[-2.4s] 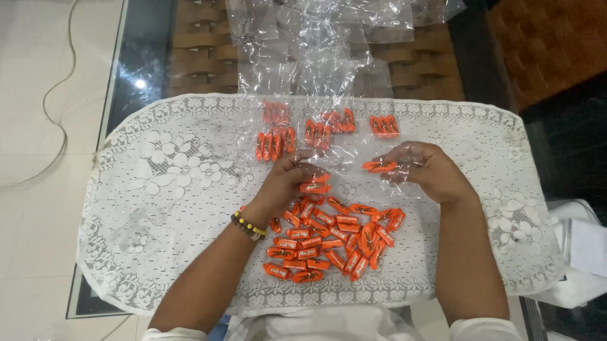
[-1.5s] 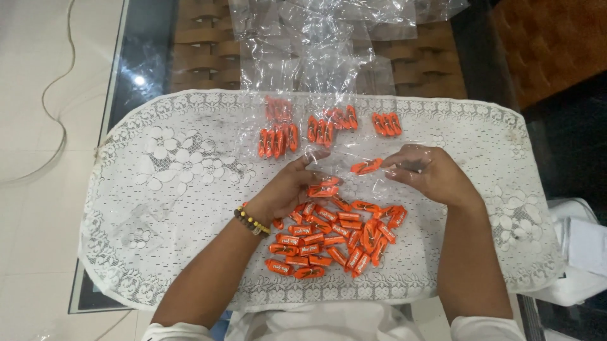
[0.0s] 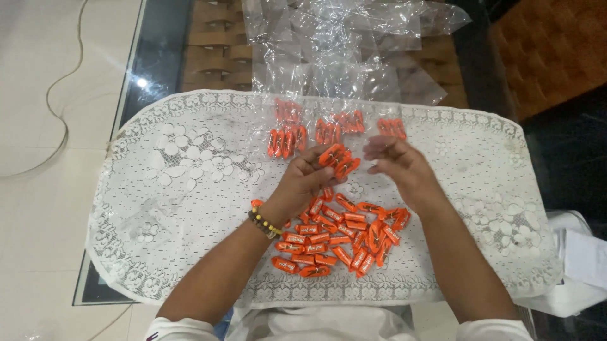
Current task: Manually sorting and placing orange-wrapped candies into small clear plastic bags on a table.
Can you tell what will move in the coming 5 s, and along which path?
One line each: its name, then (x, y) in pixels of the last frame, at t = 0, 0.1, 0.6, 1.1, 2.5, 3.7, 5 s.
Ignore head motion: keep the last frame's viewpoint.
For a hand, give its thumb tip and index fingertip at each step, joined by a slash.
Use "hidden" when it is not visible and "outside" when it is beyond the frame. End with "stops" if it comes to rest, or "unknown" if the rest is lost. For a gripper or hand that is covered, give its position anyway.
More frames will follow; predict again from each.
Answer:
clear plastic bag with orange pieces: (353, 144) (355, 145) (361, 152) (353, 146) (331, 127) stops
orange candy-like piece: (331, 154) (338, 157) (352, 168) hidden hidden hidden hidden
small clear plastic bag: hidden hidden hidden hidden (381, 68) (358, 193) (349, 161)
left hand: (333, 170)/(338, 147) (332, 163)/(342, 147) (345, 176)/(344, 163) (332, 169)/(332, 163) (339, 173)/(324, 173) (331, 157)/(324, 132) (320, 152)/(317, 152)
right hand: (379, 163)/(372, 144) (355, 171)/(353, 153) (355, 171)/(354, 160) (363, 170)/(367, 140) (388, 57)/(379, 55) (440, 206)/(393, 208) (388, 162)/(380, 160)

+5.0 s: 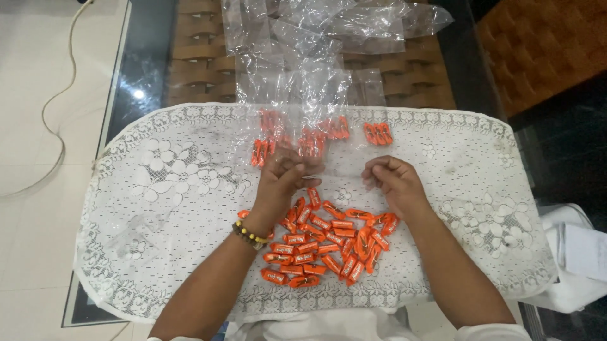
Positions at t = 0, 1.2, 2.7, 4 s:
small clear plastic bag: (334, 170) (333, 210) (316, 207) (326, 221)
orange candy-like piece: (358, 214) (358, 214) (363, 215) (378, 175)
left hand: (302, 164)/(300, 163) (323, 185)/(329, 168) (323, 176)/(322, 164) (336, 205)/(339, 186)
right hand: (375, 168)/(367, 166) (386, 168)/(367, 171) (364, 219)/(363, 213) (382, 178)/(383, 168)

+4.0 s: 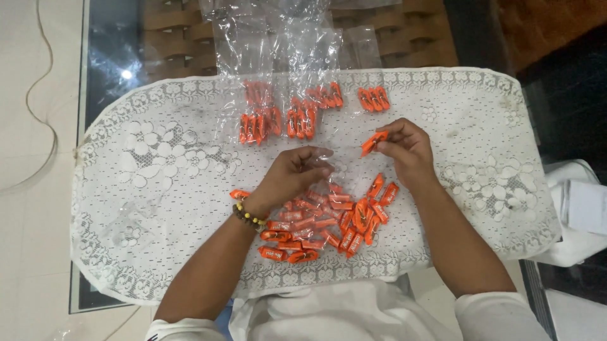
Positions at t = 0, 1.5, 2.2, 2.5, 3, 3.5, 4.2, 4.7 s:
small clear plastic bag: (321, 194) (314, 194) (314, 195) (320, 183) (328, 184) (320, 187) (322, 193) (325, 196)
orange candy-like piece: (374, 142) (349, 163) (348, 181) (365, 168) (364, 181) (347, 186) (343, 189) (341, 198)
left hand: (329, 177)/(332, 157) (332, 180)/(337, 159) (330, 169)/(338, 161) (290, 148)/(330, 135) (263, 160)/(353, 168) (284, 181)/(345, 164) (294, 189)/(350, 163) (302, 196)/(350, 162)
right hand: (378, 145)/(378, 135) (361, 152)/(354, 150) (353, 180)/(352, 174) (375, 162)/(373, 156) (370, 156)/(368, 150) (394, 168)/(367, 155) (400, 191)/(365, 182) (382, 201)/(353, 192)

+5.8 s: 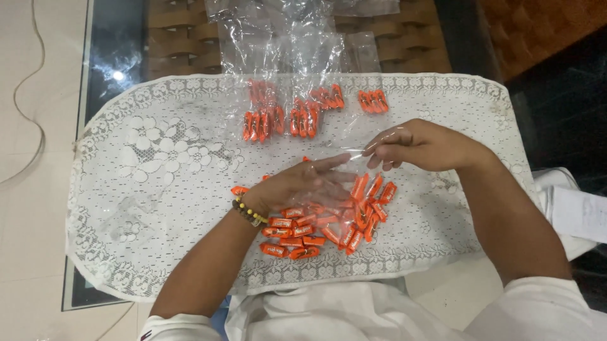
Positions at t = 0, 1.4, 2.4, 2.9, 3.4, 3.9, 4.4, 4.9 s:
small clear plastic bag: (337, 185) (338, 182) (331, 160) (348, 140) (357, 121) (354, 102) (366, 114) (368, 127)
orange candy-like piece: (359, 187) (336, 190) (349, 169) (354, 152) (349, 157) (329, 148) (335, 155) (341, 158)
left hand: (324, 182)/(350, 158) (327, 191)/(341, 156) (266, 129)/(334, 132) (283, 143)/(330, 132) (306, 149)/(330, 138) (317, 152)/(332, 151) (331, 162)/(328, 139) (336, 169)/(326, 134)
right hand: (379, 153)/(366, 158) (376, 196)/(349, 192) (383, 174)/(358, 160) (400, 146)/(373, 136) (399, 130)/(381, 121) (425, 89)/(436, 34) (337, 162)/(342, 148) (341, 157)/(343, 152)

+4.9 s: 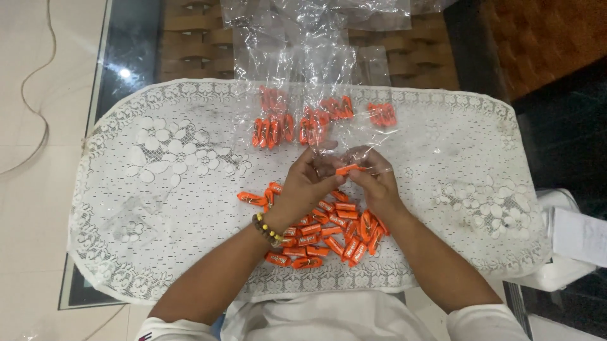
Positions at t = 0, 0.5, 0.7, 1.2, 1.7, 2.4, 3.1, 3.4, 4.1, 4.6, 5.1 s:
small clear plastic bag: (377, 140) (382, 135) (380, 137) (379, 137) (379, 136) (377, 122) (383, 125) (389, 127) (394, 143) (354, 111) (352, 105)
orange candy-like piece: (349, 170) (348, 170) (349, 170) (343, 171) (347, 172) (344, 165) (354, 169) (352, 170) (349, 176) (324, 154) (326, 155)
orange candy-like piece: (340, 195) (340, 195) (340, 195) (340, 195) (340, 195) (340, 195) (340, 195) (340, 195) (340, 195) (336, 191) (393, 138)
left hand: (344, 180)/(335, 144) (341, 175)/(330, 138) (342, 178)/(342, 154) (340, 173)/(333, 143) (340, 175)/(336, 146) (331, 163)/(323, 159) (343, 173)/(341, 149) (344, 175)/(343, 151) (346, 175)/(344, 148) (315, 150)/(318, 134) (322, 154)/(318, 135)
right hand: (349, 168)/(351, 164) (356, 161)/(353, 168) (363, 161)/(361, 170) (354, 162)/(349, 166) (355, 162)/(358, 151) (362, 155)/(361, 152) (368, 157)/(379, 139) (362, 160)/(378, 137) (357, 166)/(378, 132) (324, 195)/(328, 178) (397, 139)/(401, 132)

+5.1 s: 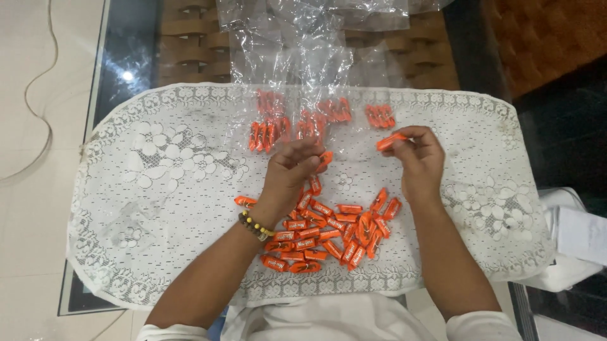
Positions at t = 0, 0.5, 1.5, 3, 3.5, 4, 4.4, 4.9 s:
small clear plastic bag: (349, 109) (367, 129) (370, 138) (358, 151) (356, 159) (354, 166) (353, 170) (347, 171)
orange candy-like piece: (323, 159) (325, 166) (322, 166) (315, 166) (311, 173) (308, 189) (308, 189) (304, 190)
orange candy-like piece: (391, 141) (442, 122) (429, 127) (400, 148) (391, 167) (386, 164) (391, 168) (365, 182)
left hand: (319, 159)/(316, 139) (330, 173)/(323, 139) (324, 171)/(319, 138) (311, 164)/(315, 144) (308, 155)/(317, 144) (299, 157)/(335, 145) (297, 163)/(331, 147) (294, 162)/(326, 138)
right hand: (395, 142)/(399, 135) (457, 122)/(454, 121) (432, 133)/(435, 121) (406, 145)/(413, 138) (395, 172)/(400, 155) (393, 168)/(398, 155) (396, 171)/(406, 158) (398, 182)/(403, 162)

